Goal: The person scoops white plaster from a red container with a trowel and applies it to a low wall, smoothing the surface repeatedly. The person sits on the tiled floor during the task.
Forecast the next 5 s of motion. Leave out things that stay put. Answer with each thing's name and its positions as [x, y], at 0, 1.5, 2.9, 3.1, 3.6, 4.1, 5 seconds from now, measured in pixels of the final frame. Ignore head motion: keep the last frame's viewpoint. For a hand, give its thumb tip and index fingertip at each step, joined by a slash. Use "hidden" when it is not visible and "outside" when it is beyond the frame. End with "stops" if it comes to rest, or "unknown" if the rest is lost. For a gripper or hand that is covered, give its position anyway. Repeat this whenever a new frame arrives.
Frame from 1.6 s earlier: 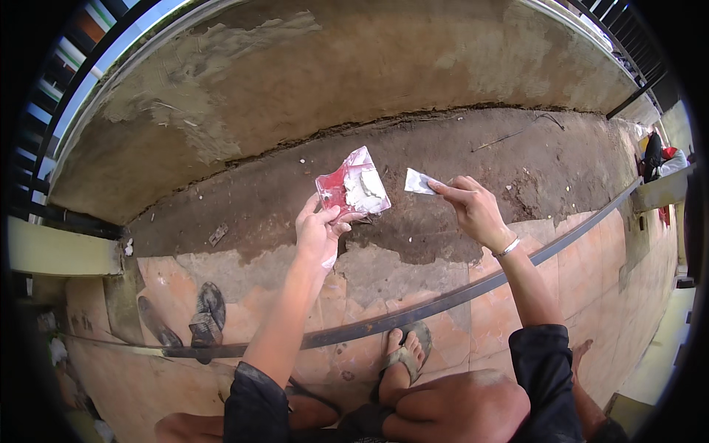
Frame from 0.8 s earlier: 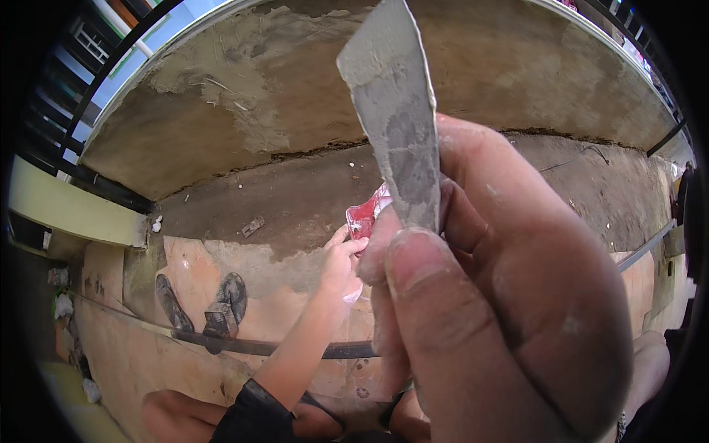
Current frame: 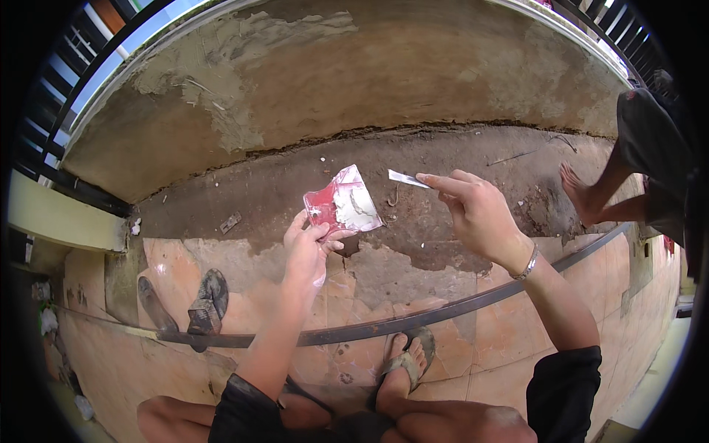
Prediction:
red plastic plaster holder: [343, 204] [278, 238] [293, 242] [292, 240] [300, 244] [303, 240] [308, 237]
small metal trowel: [419, 182] [422, 119] [406, 134] [430, 114] [431, 95] [451, 106] [454, 101]
left hand: [325, 225]/[325, 206] [268, 259]/[258, 242] [283, 261]/[272, 245] [284, 261]/[274, 243] [290, 261]/[280, 243] [293, 256]/[282, 239] [297, 255]/[288, 238]
right hand: [447, 202]/[425, 180] [414, 116]/[429, 118] [406, 126]/[404, 119] [418, 118]/[421, 109] [429, 94]/[430, 95] [448, 100]/[448, 96] [444, 98]/[442, 96]

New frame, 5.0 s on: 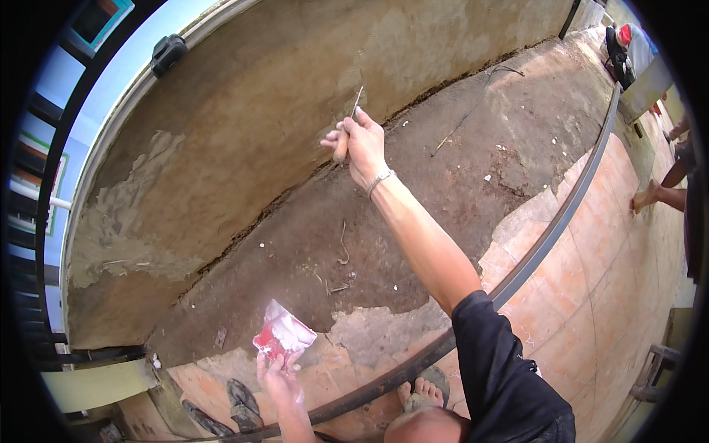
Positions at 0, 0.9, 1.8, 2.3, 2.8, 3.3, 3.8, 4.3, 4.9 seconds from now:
red plastic plaster holder: [282, 333] [272, 338] [269, 336] [271, 337] [270, 339] [264, 343] [268, 342] [260, 339] [250, 344]
small metal trowel: [351, 117] [354, 109] [311, 134] [324, 122] [354, 124] [308, 117] [305, 148] [357, 125] [334, 146]
left hand: [280, 357]/[267, 341] [273, 363]/[257, 346] [269, 362]/[256, 345] [269, 362]/[256, 345] [270, 365]/[256, 348] [265, 369]/[251, 353] [268, 367]/[255, 352] [261, 364]/[248, 347] [252, 371]/[238, 351]
right hand: [338, 122]/[336, 119] [344, 132]/[343, 116] [308, 129]/[305, 128] [313, 125]/[314, 126] [347, 136]/[343, 130] [293, 126]/[288, 128] [302, 163]/[295, 160] [353, 142]/[357, 130] [321, 159]/[322, 156]

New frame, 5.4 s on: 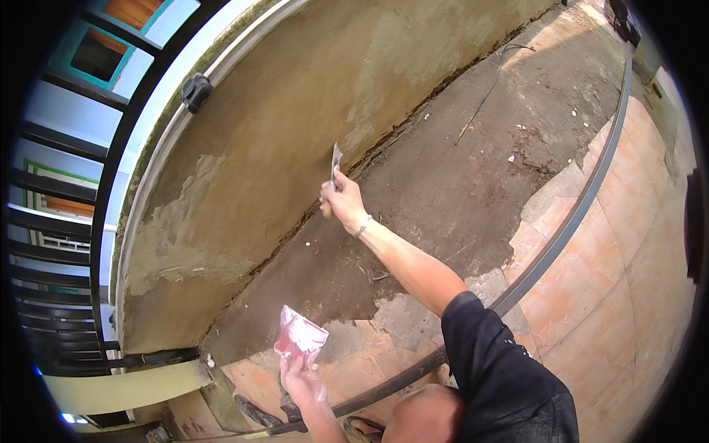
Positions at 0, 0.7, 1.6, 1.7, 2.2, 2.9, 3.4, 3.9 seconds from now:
red plastic plaster holder: [300, 337] [291, 267] [388, 185] [390, 192] [377, 205] [334, 190] [290, 156] [342, 167]
small metal trowel: [335, 171] [441, 250] [508, 174] [470, 179] [406, 191] [390, 163] [325, 151] [371, 146]
left hand: [299, 358]/[287, 344] [272, 290]/[268, 263] [369, 194]/[371, 175] [368, 199]/[371, 179] [355, 215]/[359, 190] [311, 205]/[318, 185] [258, 180]/[270, 151] [312, 187]/[320, 160]
right hand: [322, 180]/[322, 171] [444, 263]/[445, 258] [551, 202]/[523, 176] [525, 201]/[483, 183] [431, 195]/[412, 195] [408, 174]/[399, 160] [374, 179]/[331, 155] [405, 179]/[379, 150]

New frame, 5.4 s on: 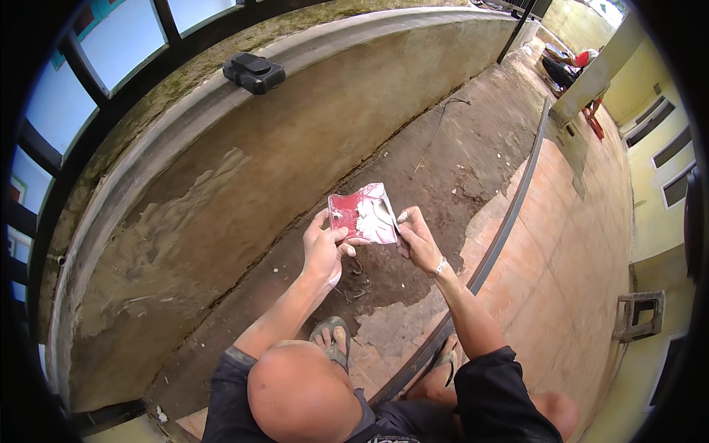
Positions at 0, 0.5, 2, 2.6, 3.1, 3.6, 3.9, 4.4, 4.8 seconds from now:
red plastic plaster holder: [362, 216] [348, 224] [360, 237] [343, 216] [338, 224] [301, 271] [280, 271] [253, 272] [245, 285]
small metal trowel: [393, 220] [385, 245] [386, 229] [398, 206] [378, 234] [359, 172] [357, 178] [325, 194] [298, 197]
left hand: [343, 231]/[338, 211] [332, 237]/[325, 220] [345, 250]/[338, 231] [331, 231]/[320, 211] [331, 238]/[319, 220] [289, 285]/[278, 270] [263, 286]/[259, 267] [235, 287]/[227, 264] [234, 309]/[227, 285]
right hand: [401, 230]/[402, 224] [392, 246]/[394, 243] [385, 255]/[385, 230] [422, 223]/[408, 208] [403, 244]/[391, 237] [368, 197]/[363, 176] [365, 196]/[359, 179] [329, 207]/[327, 187] [299, 204]/[301, 187]

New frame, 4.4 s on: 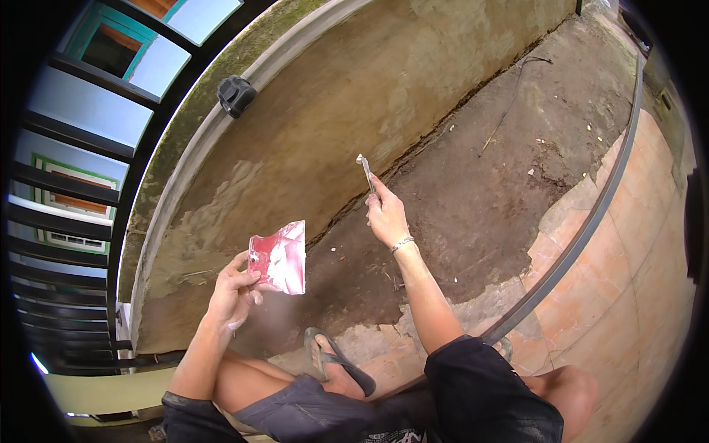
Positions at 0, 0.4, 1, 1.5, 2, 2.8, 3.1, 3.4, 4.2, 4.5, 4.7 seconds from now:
red plastic plaster holder: [278, 259] [277, 268] [281, 263] [270, 261] [258, 260] [265, 262] [264, 259] [279, 253] [269, 258] [262, 261] [263, 261]
small metal trowel: [369, 179] [340, 184] [333, 152] [330, 159] [342, 150] [333, 97] [363, 100] [368, 89] [315, 133] [289, 161] [313, 144]
left hand: [257, 272]/[259, 251] [262, 288]/[264, 266] [264, 284]/[266, 262] [255, 286]/[257, 263] [244, 286]/[248, 264] [250, 287]/[253, 265] [249, 285]/[251, 263] [262, 276]/[265, 256] [253, 281]/[254, 262] stops
right hand: [372, 193]/[371, 172] [339, 192]/[343, 173] [310, 174]/[328, 152] [322, 176]/[331, 155] [322, 172]/[333, 153] [317, 125]/[334, 102] [345, 127]/[348, 110] [356, 121]/[358, 102] [298, 166]/[314, 141] [281, 183]/[294, 153] [307, 170]/[311, 147]

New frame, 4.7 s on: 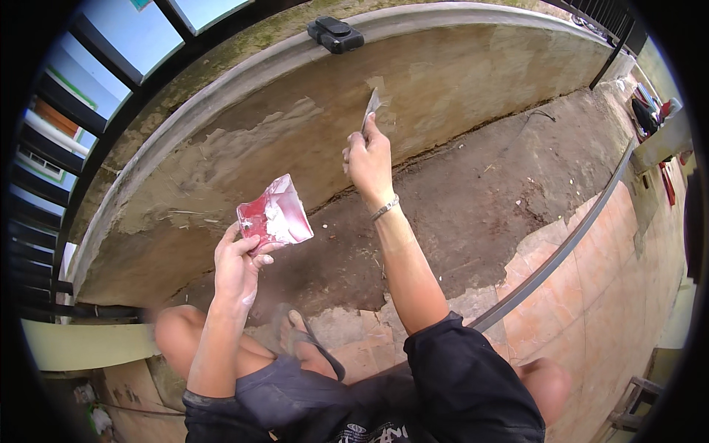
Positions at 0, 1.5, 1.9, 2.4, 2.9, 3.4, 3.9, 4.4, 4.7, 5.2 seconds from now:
red plastic plaster holder: [275, 215] [268, 216] [303, 210] [320, 209] [249, 203] [274, 201] [301, 221] [288, 217] [314, 240] [311, 232]
small metal trowel: [369, 113] [362, 112] [391, 110] [360, 139] [396, 136] [356, 156] [351, 192] [355, 232] [346, 219] [359, 198]
left hand: [253, 238]/[255, 218] [249, 240]/[251, 218] [284, 228]/[284, 210] [293, 212]/[298, 196] [226, 230]/[229, 206] [254, 224]/[259, 204] [278, 240]/[282, 219] [268, 239]/[269, 218] [286, 253]/[288, 229] [288, 249]/[288, 225]
right hand: [357, 135]/[362, 116] [324, 139]/[357, 114] [361, 141]/[377, 122] [360, 162]/[368, 143] [385, 154]/[389, 143] [367, 175]/[360, 167] [362, 222]/[360, 201] [371, 243]/[361, 229] [360, 230]/[353, 237] [362, 221]/[359, 212]

